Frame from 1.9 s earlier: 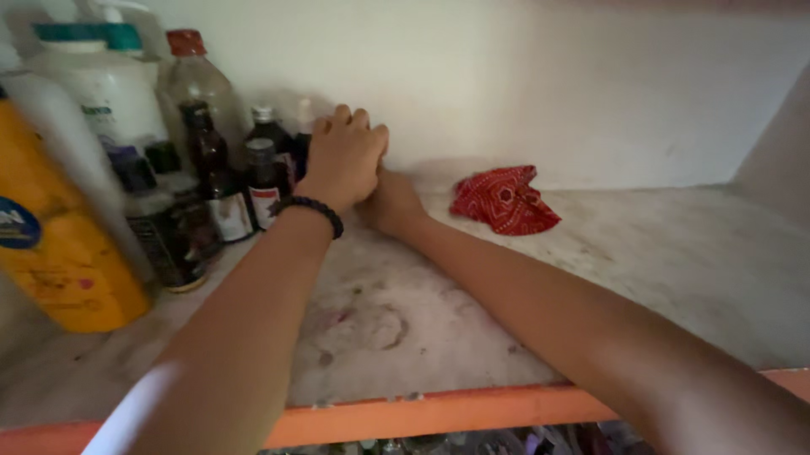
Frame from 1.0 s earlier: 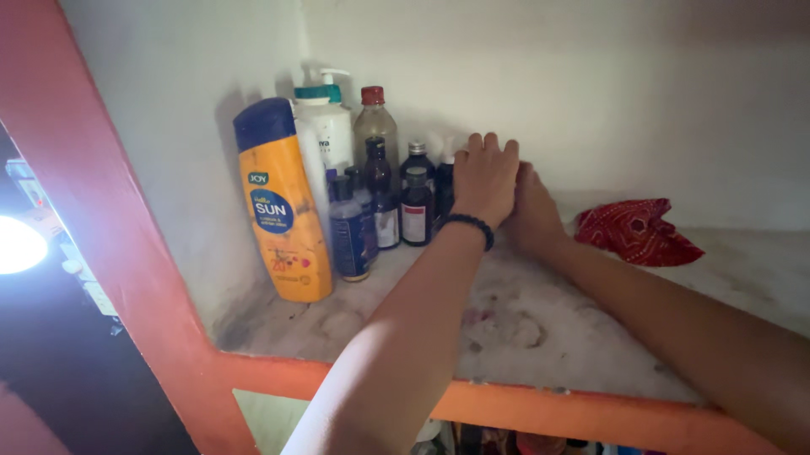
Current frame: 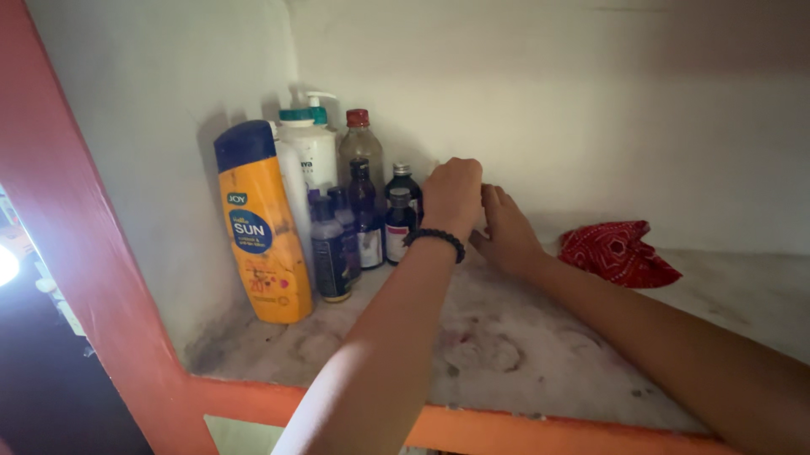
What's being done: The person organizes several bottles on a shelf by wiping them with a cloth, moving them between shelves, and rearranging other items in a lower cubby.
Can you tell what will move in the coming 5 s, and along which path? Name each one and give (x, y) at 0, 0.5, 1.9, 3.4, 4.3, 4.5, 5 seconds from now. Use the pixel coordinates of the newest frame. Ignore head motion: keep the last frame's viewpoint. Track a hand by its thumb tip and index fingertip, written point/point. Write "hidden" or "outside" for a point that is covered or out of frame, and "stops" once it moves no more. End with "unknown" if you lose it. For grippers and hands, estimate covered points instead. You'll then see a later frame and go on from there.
blue plastic oil bottle with handle: hidden hidden hidden (567, 429) (593, 431) outside outside
left hand: (471, 189)/(469, 188) (475, 192)/(473, 171) outside/(620, 452) outside outside outside outside
right hand: (471, 235)/(480, 194) (480, 209)/(491, 179) outside/(636, 443) (567, 441)/(573, 454) (602, 454)/outside outside outside

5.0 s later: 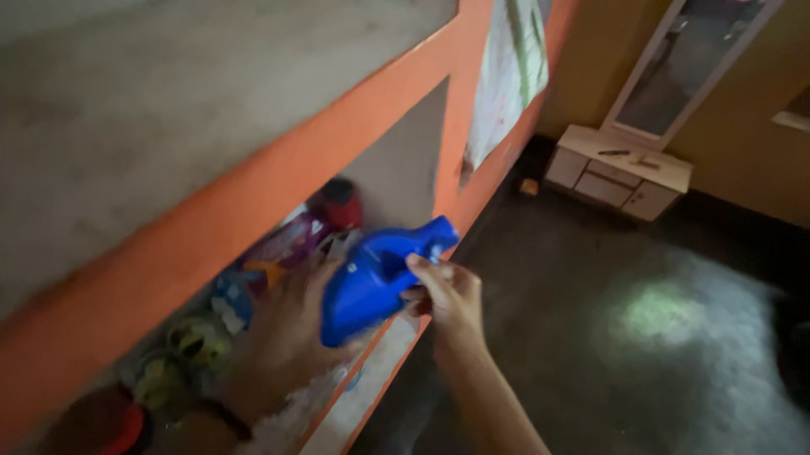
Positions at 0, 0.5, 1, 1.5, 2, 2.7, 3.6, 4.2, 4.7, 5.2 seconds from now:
blue plastic oil bottle with handle: (376, 281) (486, 179) outside hidden hidden hidden hidden hidden hidden hidden
left hand: (355, 345)/(335, 252) (486, 308)/(403, 144) (465, 186)/outside unknown
right hand: (413, 258)/(414, 274) (556, 113)/(564, 104) outside unknown

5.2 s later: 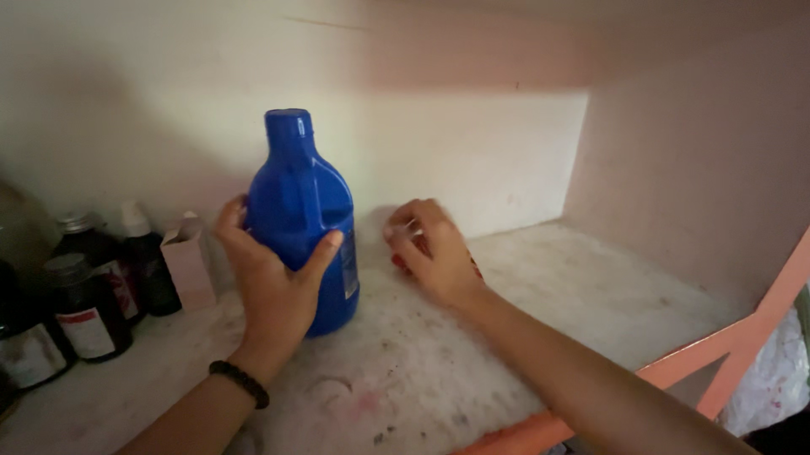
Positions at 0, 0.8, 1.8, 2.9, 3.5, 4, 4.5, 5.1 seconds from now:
blue plastic oil bottle with handle: (301, 224) (353, 233) (627, 292) outside outside outside outside outside
red patterned cloth with yellow border: (405, 257) (473, 250) stops
left hand: (334, 234)/(245, 196) (374, 272)/(302, 224) (563, 322)/(552, 212) outside outside outside outside outside
right hand: (387, 242)/(399, 227) (399, 210)/(395, 200) (622, 269)/(660, 219) unknown

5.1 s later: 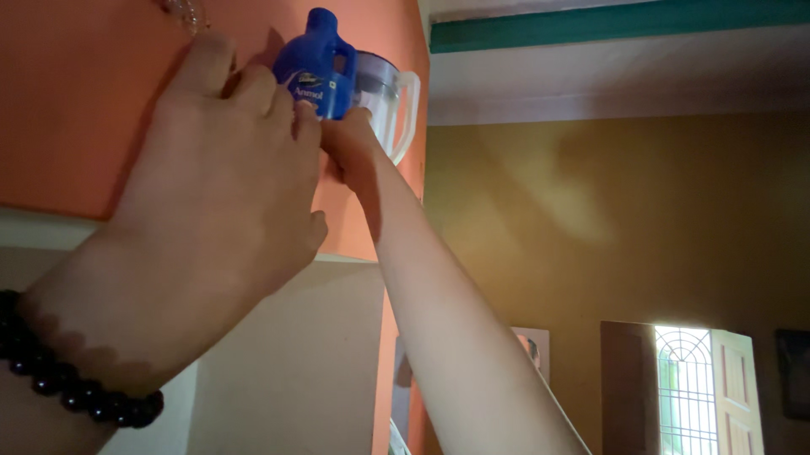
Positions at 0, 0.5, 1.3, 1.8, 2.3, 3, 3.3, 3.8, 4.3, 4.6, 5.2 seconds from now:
left hand: (300, 199)/(252, 146) (328, 162)/(311, 110) (293, 168)/(306, 103) unknown
right hand: (294, 119)/(314, 128) (282, 103)/(332, 106) (291, 126)/(335, 112) (248, 214)/(290, 176) (177, 370)/(219, 297) outside outside outside outside outside outside

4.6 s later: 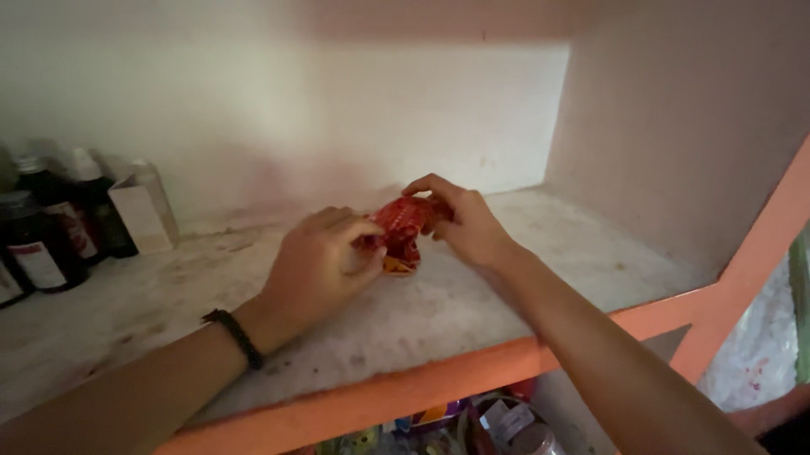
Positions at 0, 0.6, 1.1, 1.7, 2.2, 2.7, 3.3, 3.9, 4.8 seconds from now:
red patterned cloth with yellow border: (400, 231) (409, 238) (378, 254) (398, 240) (405, 244) (393, 245) (379, 271) (385, 259) (384, 401)
left hand: (376, 256)/(373, 231) (330, 223)/(330, 208) (305, 213)/(313, 224) (313, 183)/(326, 199) (317, 226)/(306, 234) (276, 196)/(296, 205) (364, 198)/(377, 204) (316, 194)/(327, 208) (291, 441)/(262, 386)
right hand: (438, 224)/(413, 197) (455, 171)/(432, 177) (414, 220)/(407, 215) (459, 201)/(448, 198) (484, 194)/(479, 194) (461, 200)/(449, 207) (388, 242)/(389, 195) (435, 222)/(439, 201) (430, 305)/(427, 286)

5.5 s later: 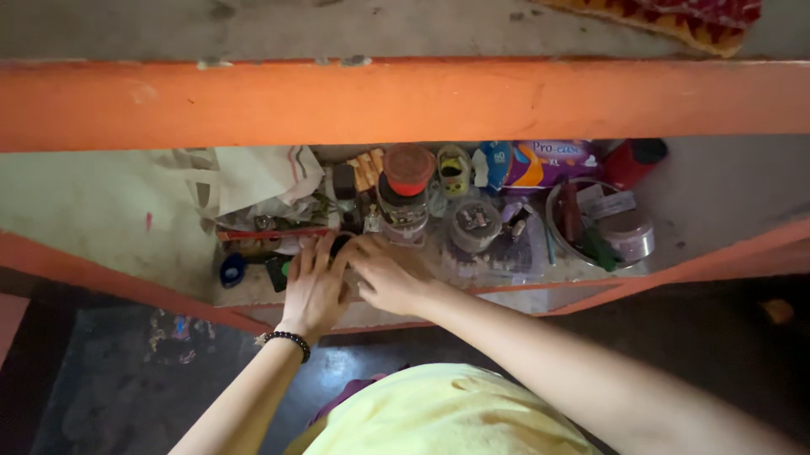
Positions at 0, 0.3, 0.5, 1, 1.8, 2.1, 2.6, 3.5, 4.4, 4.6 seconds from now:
red patterned cloth with yellow border: (671, 19) (671, 19) (671, 19) (671, 19) (671, 19) (671, 19) (671, 19) (671, 19) outside outside
small clear spray bottle with white cap: hidden hidden (358, 268) (358, 268) (375, 260) (378, 261) (398, 248) outside outside outside
left hand: (344, 287)/(346, 246) (345, 286)/(348, 254) (344, 280)/(349, 252) (347, 281)/(350, 251) (366, 280)/(361, 243) (375, 269)/(373, 246) (403, 250)/(395, 240) outside outside outside
right hand: (362, 283)/(346, 259) (354, 278)/(336, 248) (368, 281)/(346, 250) (368, 283)/(351, 248) (396, 277)/(387, 238) (384, 279)/(380, 248) (396, 275)/(397, 231) outside outside outside

